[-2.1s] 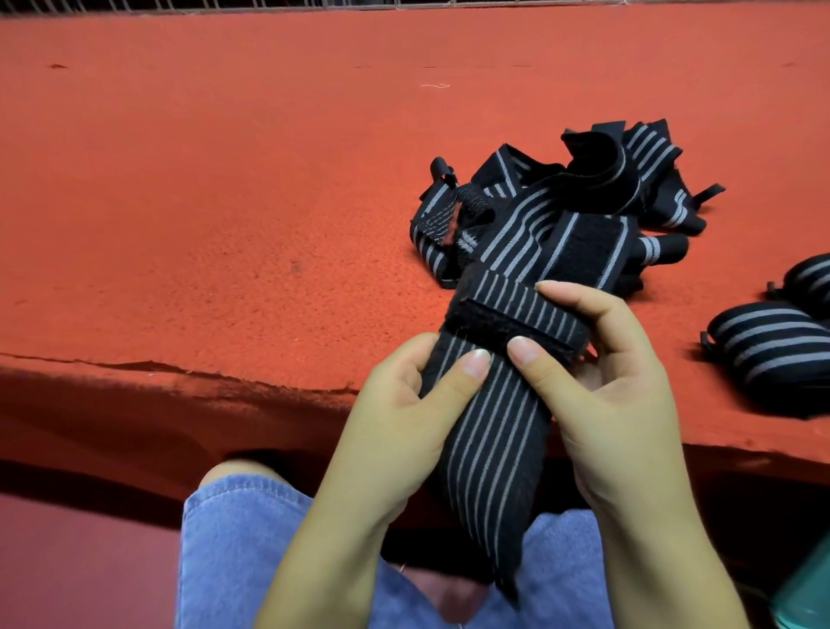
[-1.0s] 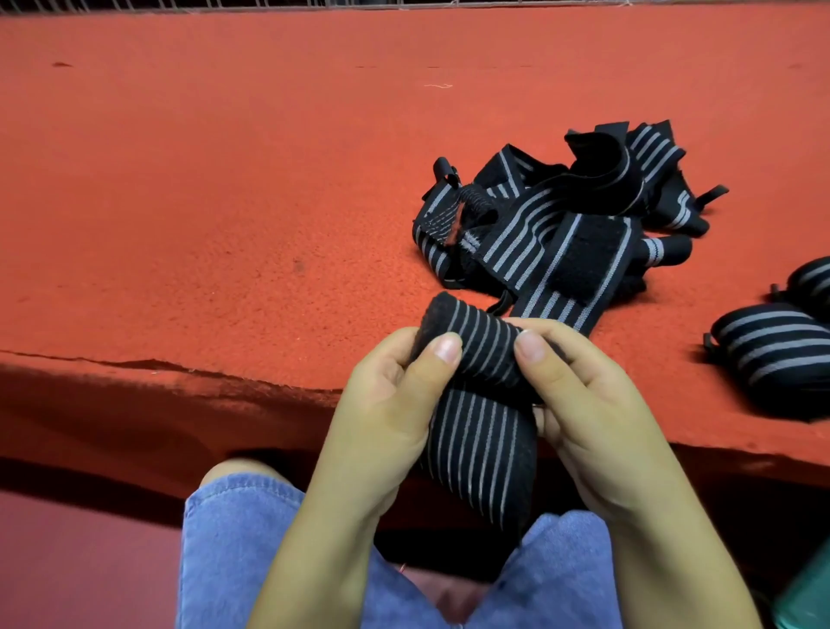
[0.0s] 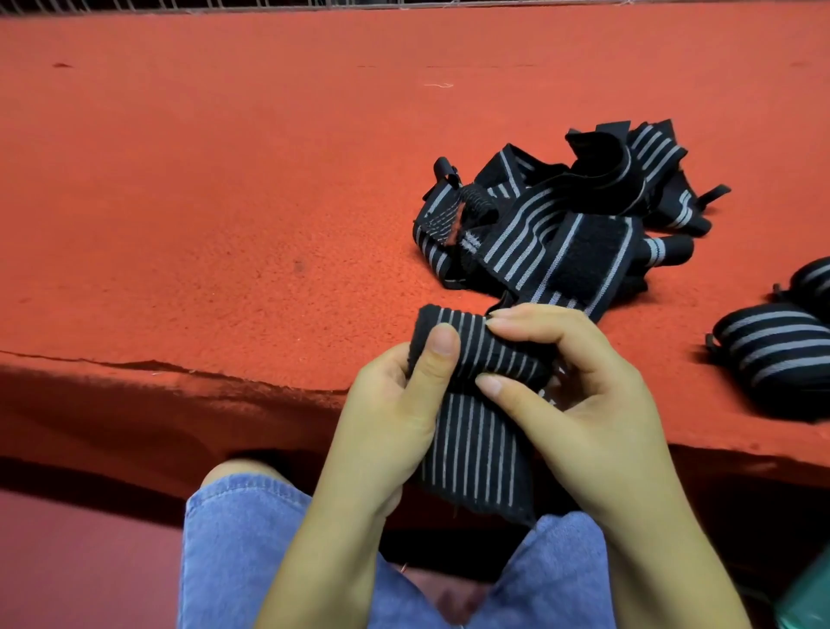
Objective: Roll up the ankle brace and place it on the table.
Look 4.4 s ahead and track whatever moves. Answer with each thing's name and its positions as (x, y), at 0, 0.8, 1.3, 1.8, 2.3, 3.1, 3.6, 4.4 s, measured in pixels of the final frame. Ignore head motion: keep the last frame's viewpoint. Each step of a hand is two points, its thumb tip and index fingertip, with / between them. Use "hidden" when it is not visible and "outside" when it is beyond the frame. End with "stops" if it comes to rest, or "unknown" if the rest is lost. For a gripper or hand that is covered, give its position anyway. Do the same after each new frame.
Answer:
black ankle brace with thin grey stripes: (475, 376) (495, 360) (505, 367) outside (766, 251) (778, 257) (792, 258) (792, 258)
black ankle brace with wide grey stripes: (589, 266) (589, 266) (589, 266) (589, 266) (589, 266) (589, 266) (589, 266) (577, 282)
left hand: (466, 332)/(470, 362) (466, 335)/(487, 348) (477, 359)/(476, 304) (676, 225)/(668, 206) (657, 209)/(661, 208) (650, 206)/(655, 204) (592, 184)/(600, 184) (510, 327)/(511, 295)
right hand: (479, 385)/(486, 334) (514, 361)/(516, 312) (517, 378)/(501, 327) (750, 247)/(772, 191) (731, 272)/(740, 263) (757, 279)/(771, 273) (728, 237)/(736, 228) (594, 241)/(605, 216)

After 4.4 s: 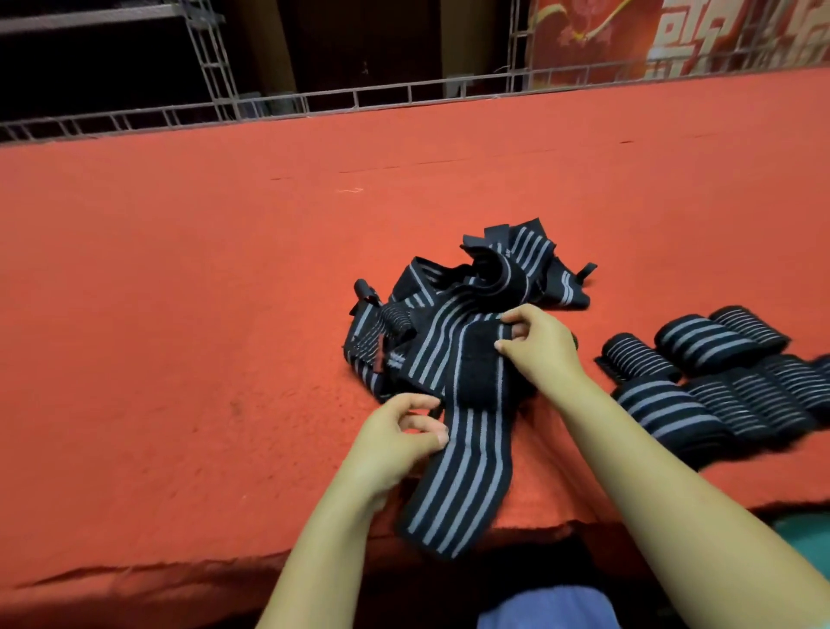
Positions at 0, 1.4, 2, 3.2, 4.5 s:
black ankle brace with wide grey stripes: (473, 434) (405, 438) (421, 450) (407, 479) (395, 440)
black ankle brace with wide grey stripes: (441, 331) (441, 331) (441, 331) (441, 331) (468, 321)
left hand: (443, 442)/(439, 409) (382, 410)/(384, 385) (424, 352)/(431, 347) (370, 375)/(389, 372) (341, 306)/(337, 285)
right hand: (499, 343)/(503, 319) (457, 362)/(468, 338) (438, 384)/(439, 366) (400, 348)/(372, 366) (478, 263)/(481, 245)

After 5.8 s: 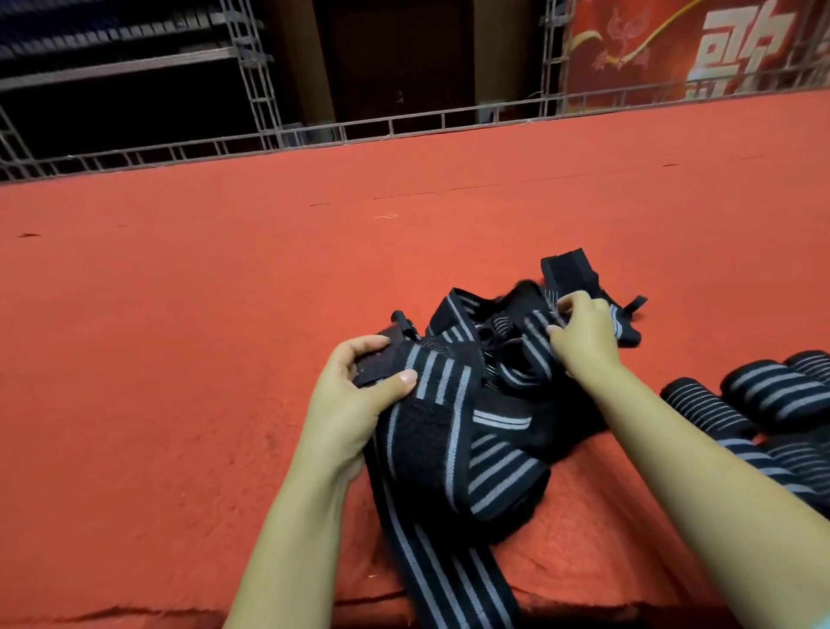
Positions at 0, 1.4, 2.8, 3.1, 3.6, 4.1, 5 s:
black ankle brace with wide grey stripes: (441, 564) (425, 623) (419, 602) (414, 602) (419, 582) (414, 529) (435, 431)
black ankle brace with wide grey stripes: (447, 434) (468, 494) (484, 506) (479, 512) (437, 406) (399, 343) (435, 407)
left hand: (416, 377)/(393, 341) (405, 371)/(420, 353) (431, 380)/(472, 374) (455, 373)/(458, 371) (416, 259)/(393, 239) (367, 266)/(289, 158) (413, 338)/(339, 275)
right hand: (549, 327)/(560, 308) (455, 385)/(464, 366) (470, 362)/(482, 373) (459, 366)/(481, 355) (444, 307)/(499, 238) (413, 299)/(446, 202) (432, 286)/(409, 266)

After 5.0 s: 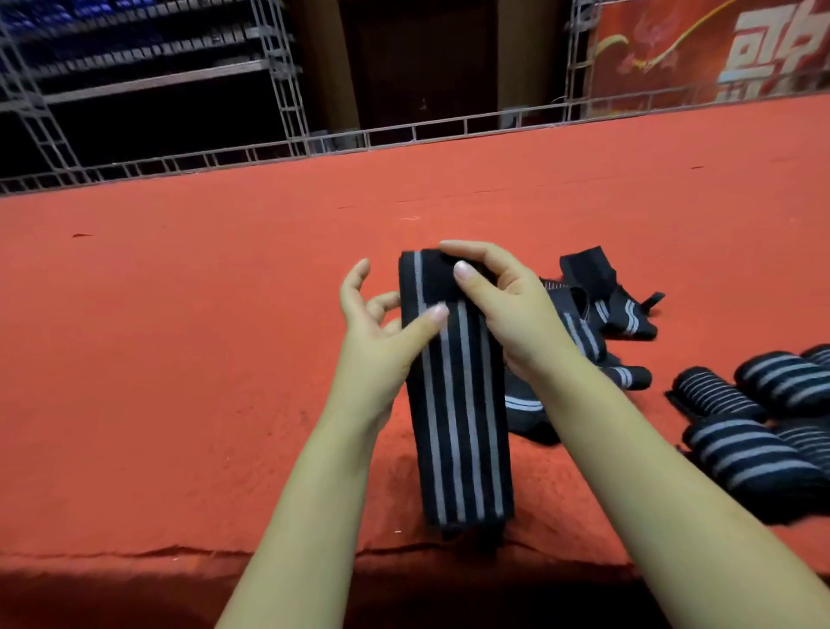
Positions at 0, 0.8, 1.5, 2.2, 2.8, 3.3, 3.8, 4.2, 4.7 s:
black ankle brace with wide grey stripes: (456, 396) (454, 358) (476, 512) (459, 436) (459, 432) (460, 438) (462, 443) (455, 440) (464, 429)
black ankle brace with wide grey stripes: (456, 376) (456, 345) (479, 393) (452, 407) (450, 402) (455, 414) (458, 419) (452, 422) (463, 411)
left hand: (438, 314)/(375, 258) (374, 306)/(413, 320) (463, 383)/(419, 295) (436, 282)/(443, 280) (415, 270)/(425, 264) (442, 297)/(445, 292) (432, 349)/(449, 324) (419, 344)/(443, 336) (462, 356)/(436, 293)
right hand: (456, 268)/(437, 250) (467, 278)/(456, 246) (508, 278)/(488, 295) (460, 357)/(472, 313) (460, 346)/(475, 378) (451, 354)/(452, 333) (479, 380)/(458, 332) (484, 308)/(447, 312) (475, 353)/(465, 310)

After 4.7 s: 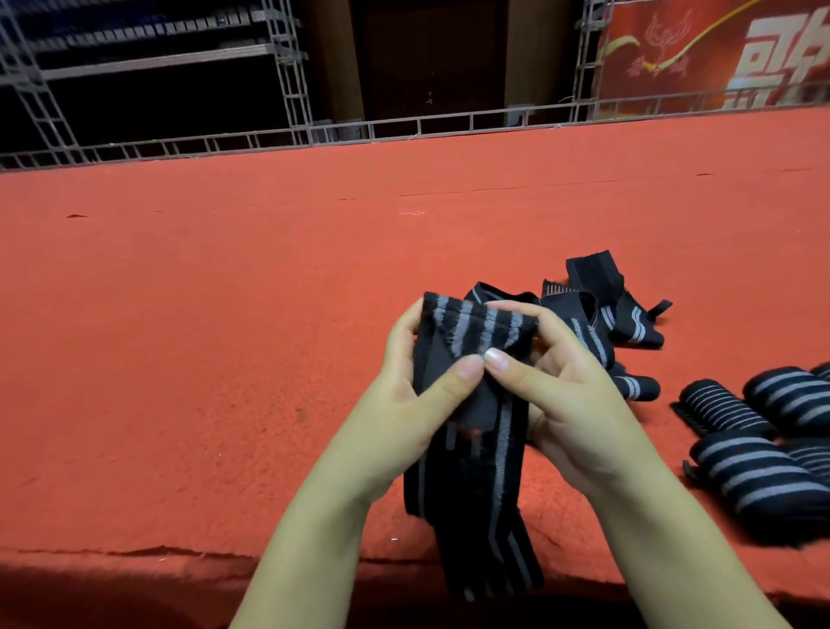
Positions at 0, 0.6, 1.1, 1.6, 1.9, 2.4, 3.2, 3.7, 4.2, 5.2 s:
black ankle brace with wide grey stripes: (472, 441) (501, 437) (482, 440) (476, 448) (483, 429) (496, 416) (487, 417) (479, 426) (475, 436) (479, 428)
black ankle brace with wide grey stripes: (472, 421) (501, 424) (482, 427) (476, 435) (483, 416) (496, 409) (487, 408) (479, 417) (475, 427) (479, 417)
left hand: (474, 364)/(447, 295) (523, 383)/(502, 348) (485, 364)/(492, 372) (461, 336)/(482, 348) (464, 363)/(466, 331) (517, 385)/(456, 310) (490, 364)/(483, 374) (459, 319)/(473, 374) (459, 327)/(474, 358) (476, 366)/(473, 337)
right hand: (488, 360)/(477, 314) (494, 331)/(526, 289) (494, 348)/(490, 302) (500, 401)/(464, 368) (491, 344)/(479, 304) (508, 327)/(512, 292) (505, 348)/(535, 307) (482, 358)/(504, 318) (475, 369)/(479, 346) (489, 389)/(487, 336)

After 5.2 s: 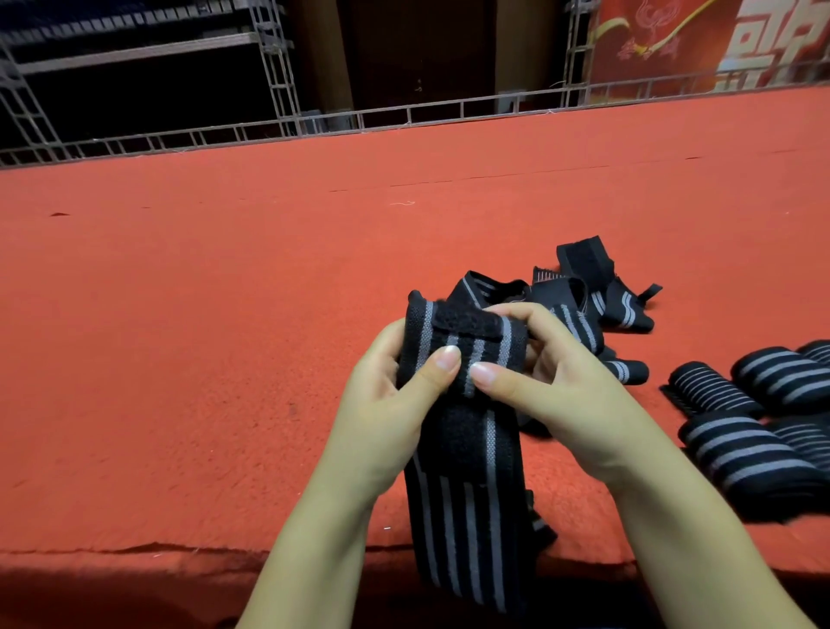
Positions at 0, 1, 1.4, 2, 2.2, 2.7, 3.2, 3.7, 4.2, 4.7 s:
black ankle brace with wide grey stripes: (464, 415) (481, 381) (464, 400) (464, 385) (475, 378) (491, 352) (486, 375) (465, 397) (463, 395) (489, 366)
black ankle brace with wide grey stripes: (464, 405) (481, 375) (464, 391) (464, 376) (475, 371) (494, 343) (486, 369) (465, 388) (463, 386) (492, 357)
left hand: (460, 353)/(457, 325) (470, 359)/(476, 362) (440, 318)/(466, 361) (448, 344)/(445, 325) (460, 355)/(446, 305) (483, 371)/(468, 326) (468, 370)/(437, 291) (442, 333)/(434, 302) (442, 377)/(425, 275) (483, 383)/(443, 300)
right hand: (473, 376)/(471, 323) (500, 336)/(523, 289) (498, 389)/(467, 338) (498, 332)/(490, 288) (502, 335)/(484, 272) (502, 314)/(546, 249) (481, 350)/(536, 283) (496, 399)/(494, 369) (475, 351)/(461, 317) (518, 333)/(515, 295)

